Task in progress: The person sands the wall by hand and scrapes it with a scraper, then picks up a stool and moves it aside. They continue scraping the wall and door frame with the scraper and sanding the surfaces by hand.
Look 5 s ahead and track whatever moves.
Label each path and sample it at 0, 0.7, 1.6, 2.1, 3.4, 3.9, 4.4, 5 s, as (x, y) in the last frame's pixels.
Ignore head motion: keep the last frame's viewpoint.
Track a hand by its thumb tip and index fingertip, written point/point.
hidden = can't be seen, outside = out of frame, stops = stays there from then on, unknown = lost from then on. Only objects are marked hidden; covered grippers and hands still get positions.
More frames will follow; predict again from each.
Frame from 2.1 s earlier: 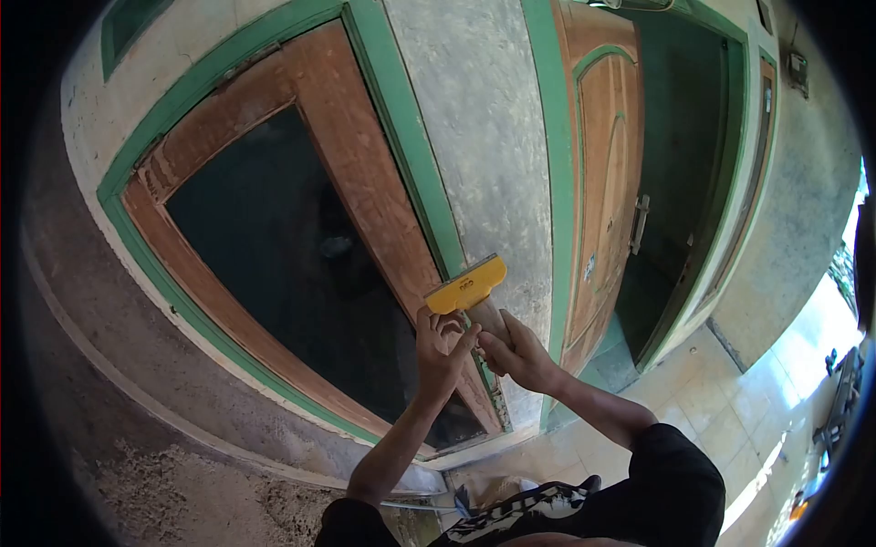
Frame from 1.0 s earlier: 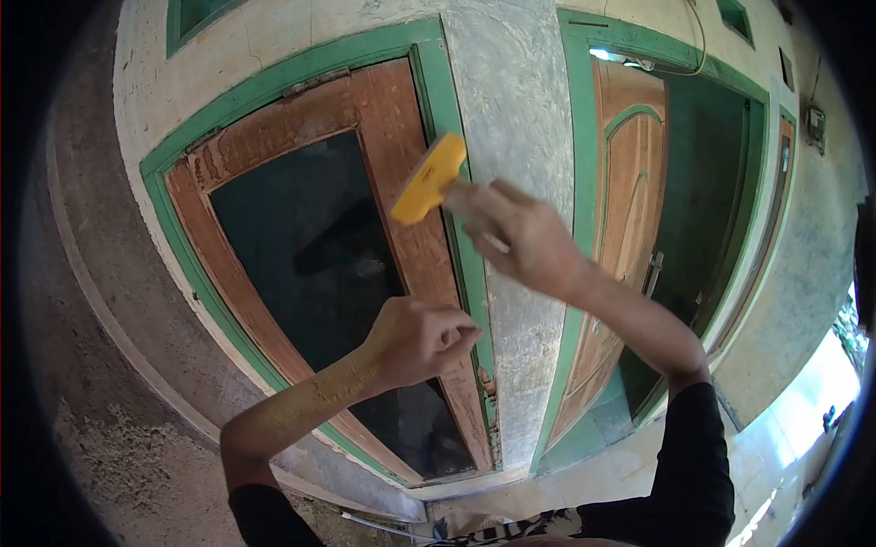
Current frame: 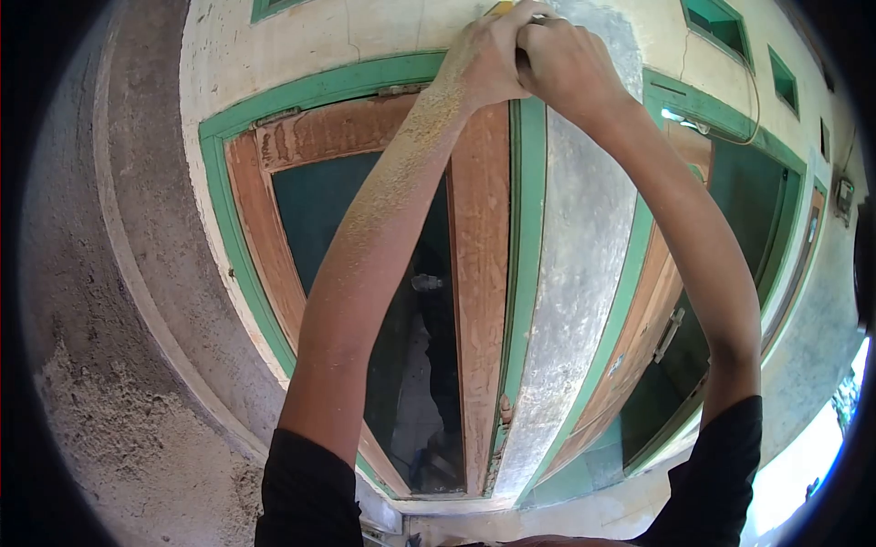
left hand: (547, 73)/(550, 14) (550, 57)/(531, 4) (537, 60)/(511, 5) (540, 52)/outside (539, 54)/(510, 0) (539, 56)/(513, 3) (536, 61)/(511, 7) (535, 57)/(518, 10)
right hand: (526, 52)/(533, 52) (499, 43)/(517, 40) (497, 42)/(505, 30) (508, 49)/(514, 45) (515, 37)/(522, 31) (512, 51)/(518, 47) (498, 46)/(507, 39) (511, 48)/(513, 46)

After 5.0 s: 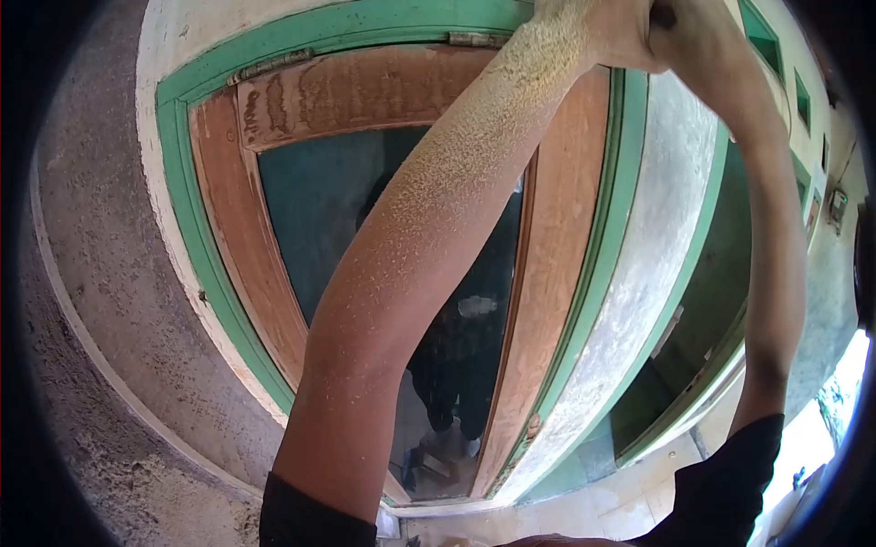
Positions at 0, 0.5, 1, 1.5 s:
left hand: (663, 45)/outside (667, 59)/outside (629, 1)/outside outside
right hand: (658, 27)/(660, 26) (645, 32)/(652, 28) outside outside

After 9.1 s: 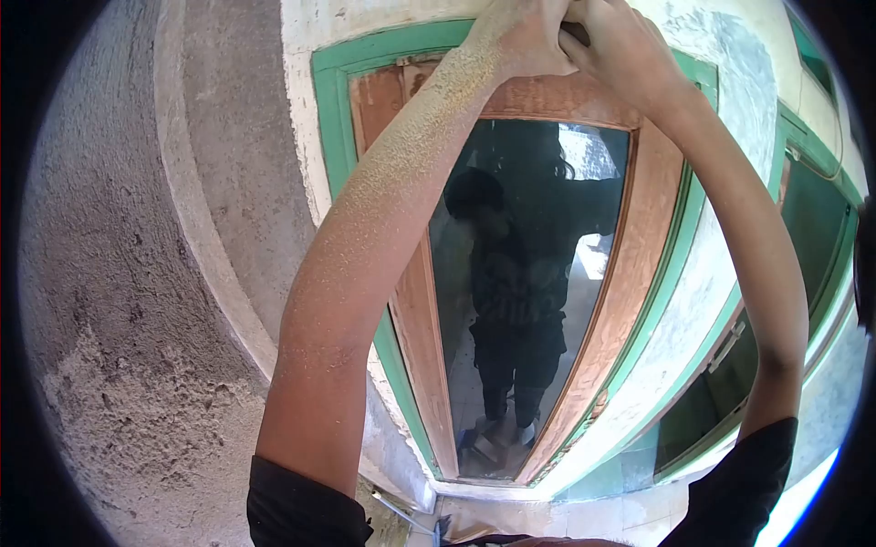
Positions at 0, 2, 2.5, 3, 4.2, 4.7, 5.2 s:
yellow scraper: hidden hidden hidden hidden (533, 458) (587, 460) (600, 459)

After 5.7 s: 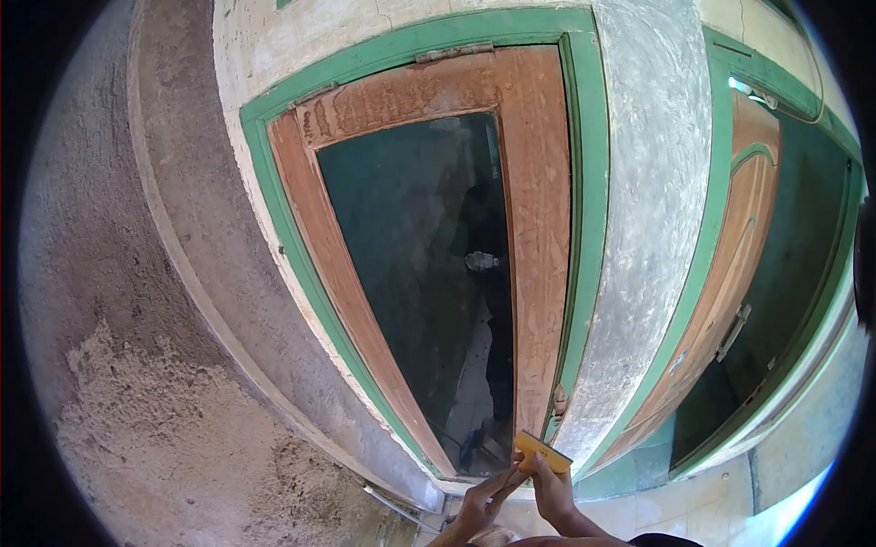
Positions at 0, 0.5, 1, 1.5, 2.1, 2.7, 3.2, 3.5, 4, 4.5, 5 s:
yellow scraper: (542, 457) (615, 387) (666, 233) (644, 208) (640, 213) (640, 214) (639, 216) (641, 217) stops
piece of sandpaper: hidden (466, 426) (279, 73) (305, 36) (287, 51) (267, 24) (250, 24) (392, 19) (460, 12) outside outside
left hand: (513, 488)/(515, 468) (454, 438)/(454, 435) (293, 86)/(291, 77) (294, 51)/(295, 31) (292, 59)/(293, 41) (279, 21)/(269, 19) (269, 30)/(260, 27) (356, 31)/(364, 9) (421, 18)/(426, 1) outside (362, 5)/outside
right hand: (537, 454)/(528, 446) (624, 372)/(604, 386) (663, 240)/(677, 186) (647, 224)/(663, 171) (645, 229)/(657, 176) (644, 227)/(656, 175) (642, 229)/(656, 180) (645, 232)/(657, 182) stops

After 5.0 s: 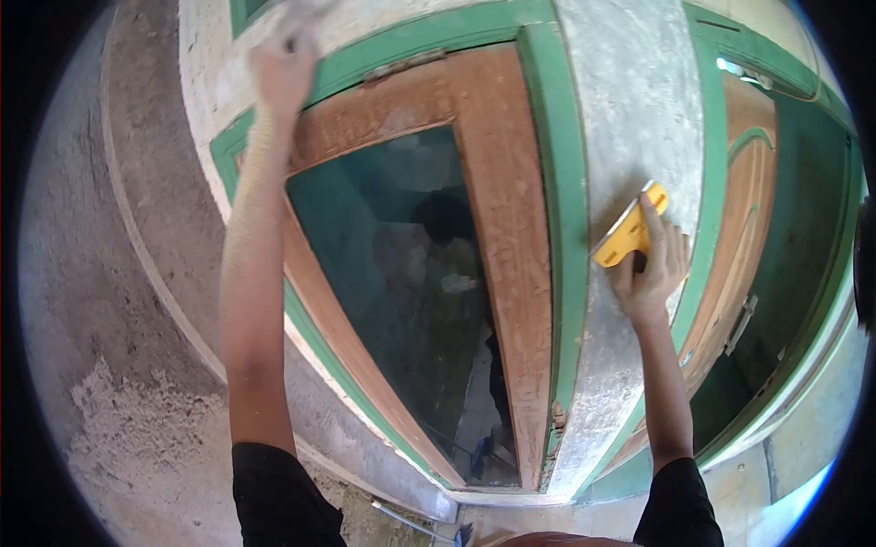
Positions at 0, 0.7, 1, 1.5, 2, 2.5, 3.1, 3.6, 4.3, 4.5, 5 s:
yellow scraper: (631, 231) (630, 233) (631, 237) (647, 277) (544, 477) (556, 465) (542, 468) (523, 483) (488, 451) (510, 453) (514, 449)
piece of sandpaper: (307, 12) (312, 106) (212, 81) (465, 121) (461, 477) (538, 480) (550, 484) (544, 498) (641, 431) (787, 249) (761, 44)
left hand: (308, 28)/(306, 10) (279, 118)/(290, 97) (227, 84)/(222, 76) (420, 152)/(430, 138) (443, 465)/(455, 468) (542, 487)/(541, 476) (546, 503)/(545, 478) (520, 484)/(530, 480) (474, 441)/(487, 427) (497, 439)/(513, 426) (500, 439)/(514, 423)
right hand: (638, 244)/(646, 189) (635, 247)/(646, 191) (636, 251)/(646, 194) (639, 279)/(643, 235) (541, 485)/(543, 467) (555, 477)/(547, 469) (537, 490)/(538, 480) (531, 502)/(524, 499) (637, 444)/(629, 422) (777, 270)/(785, 233) (753, 50)/(748, 27)

